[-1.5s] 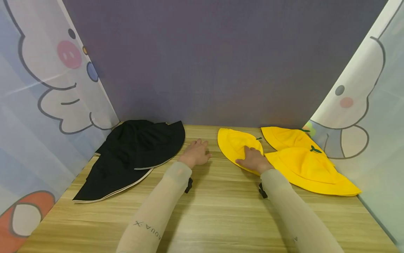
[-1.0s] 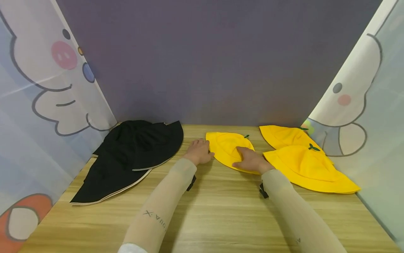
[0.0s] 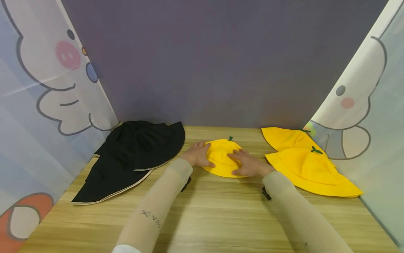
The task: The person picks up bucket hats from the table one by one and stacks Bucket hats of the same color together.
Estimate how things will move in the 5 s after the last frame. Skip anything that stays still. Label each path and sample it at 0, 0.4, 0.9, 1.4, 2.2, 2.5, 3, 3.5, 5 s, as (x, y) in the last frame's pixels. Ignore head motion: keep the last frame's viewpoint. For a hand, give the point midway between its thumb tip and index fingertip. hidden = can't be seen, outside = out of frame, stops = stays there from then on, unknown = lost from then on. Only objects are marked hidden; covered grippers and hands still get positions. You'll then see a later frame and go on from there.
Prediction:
yellow bucket hat with green sprout: (224, 157) (221, 158) (218, 161) (218, 164) (219, 167) stops
left hand: (213, 156) (209, 158) (206, 163) (205, 168) (206, 172) (206, 175) stops
right hand: (230, 166) (232, 164) (231, 165) (231, 170) (232, 175) (233, 177) (233, 177) (234, 177) (286, 159)

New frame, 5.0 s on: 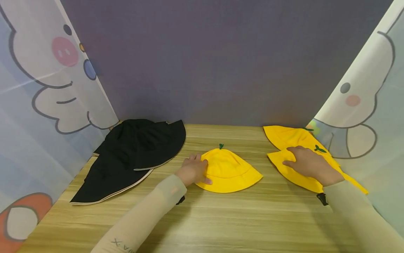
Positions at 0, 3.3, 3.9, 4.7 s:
yellow bucket hat with green sprout: (309, 172) (310, 169) (295, 167) (284, 164)
right hand: (289, 159) (332, 172) (321, 164) (310, 158)

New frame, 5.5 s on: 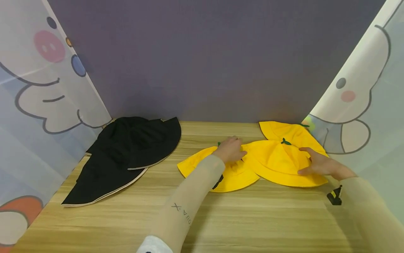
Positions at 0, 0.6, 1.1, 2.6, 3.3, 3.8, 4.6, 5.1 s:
yellow bucket hat with green sprout: (281, 162) (280, 161) (279, 158) (261, 152) (240, 154) (226, 160) (220, 167) (221, 170)
left hand: (246, 149) (250, 153) (254, 149) (232, 141) (209, 148) (195, 155) (187, 165) (187, 165)
right hand: (304, 163) (307, 163) (307, 158) (286, 157) (267, 157) (253, 160) (243, 165) (243, 171)

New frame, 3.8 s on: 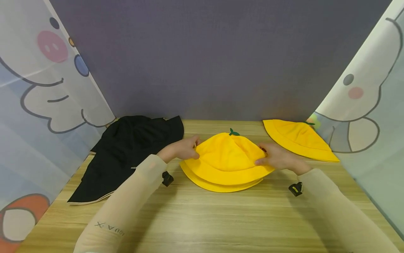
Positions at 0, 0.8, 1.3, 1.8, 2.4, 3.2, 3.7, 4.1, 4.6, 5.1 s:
yellow bucket hat with green sprout: (229, 159) (222, 166) stops
left hand: (198, 154) (189, 164) (190, 164) (189, 165) (190, 168) (211, 176) (211, 179) stops
right hand: (256, 159) (246, 165) (246, 170) (247, 168) (247, 167) (246, 165) (247, 165) (247, 165) (252, 159) (268, 147)

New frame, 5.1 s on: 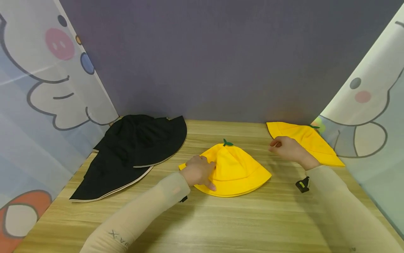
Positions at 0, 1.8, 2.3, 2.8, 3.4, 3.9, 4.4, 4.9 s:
yellow bucket hat with green sprout: (307, 141) hidden (293, 145) (290, 147) (285, 150) (286, 150) (284, 152) (283, 153)
left hand: (215, 180) (215, 180) (215, 180) (216, 180) (215, 180) (214, 181) (209, 183) (218, 165)

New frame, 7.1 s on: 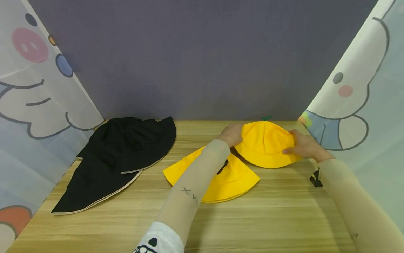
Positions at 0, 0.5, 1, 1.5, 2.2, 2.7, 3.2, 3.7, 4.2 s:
yellow bucket hat with green sprout: (266, 143) (265, 138) (256, 137) (240, 138) (223, 145) (215, 150) (210, 162) (210, 170) (211, 171)
left hand: (245, 132) (240, 124) (226, 122) (209, 129) (191, 140) (182, 148) (176, 159) (175, 167) (176, 168)
right hand: (290, 142) (289, 137) (279, 135) (266, 136) (249, 142) (242, 147) (236, 156) (235, 163) (234, 167)

